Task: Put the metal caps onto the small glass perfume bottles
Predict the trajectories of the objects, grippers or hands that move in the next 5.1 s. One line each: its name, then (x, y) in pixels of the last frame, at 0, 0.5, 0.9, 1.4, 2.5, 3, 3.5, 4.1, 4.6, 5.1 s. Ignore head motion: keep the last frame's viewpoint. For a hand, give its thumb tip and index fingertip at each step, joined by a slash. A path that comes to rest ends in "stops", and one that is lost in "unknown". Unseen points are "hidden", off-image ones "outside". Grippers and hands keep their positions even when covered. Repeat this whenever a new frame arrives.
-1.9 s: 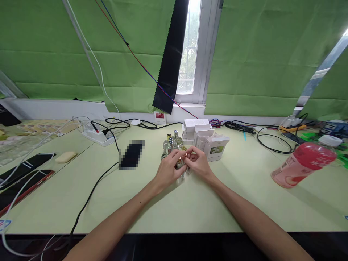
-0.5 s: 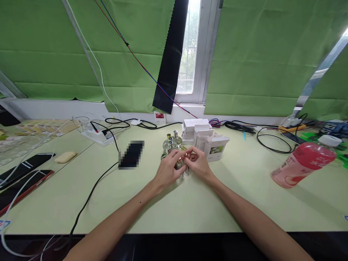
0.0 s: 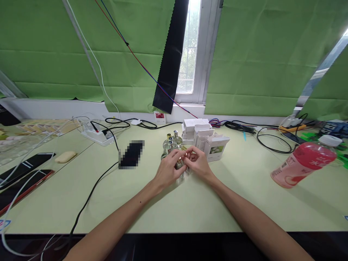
left hand: (184, 163)/(188, 155) (185, 163)/(188, 155) (186, 163)/(189, 154) (187, 163)/(188, 156) (188, 162)/(184, 150) (181, 155)/(180, 153) (180, 155)/(179, 156) stops
right hand: (182, 157)/(186, 156) (182, 157)/(186, 156) (185, 157)/(185, 155) (189, 158)/(186, 151) (193, 151)/(189, 147) (189, 157)/(188, 152) (189, 159)/(188, 156) (189, 158)/(188, 157) (187, 149)/(189, 153) (189, 146)/(190, 147)

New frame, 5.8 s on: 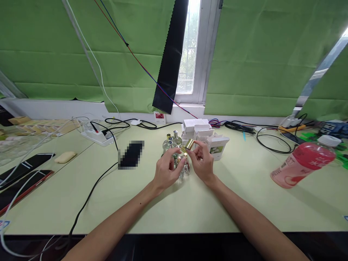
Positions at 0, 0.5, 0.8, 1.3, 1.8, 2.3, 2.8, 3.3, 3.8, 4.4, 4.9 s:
gold metal bottle cap: (190, 144) (182, 151) (181, 150) (182, 149) (184, 149) (187, 148) (185, 150) (182, 153) (181, 155) stops
right hand: (188, 150)/(192, 143) (186, 156)/(185, 147) (185, 156)/(185, 147) (188, 157)/(189, 145) (187, 156)/(187, 147) (191, 152)/(190, 147) (186, 154)/(184, 148) (183, 156)/(180, 151) (182, 158)/(178, 154) (180, 160)/(175, 154) (180, 160)/(176, 156)

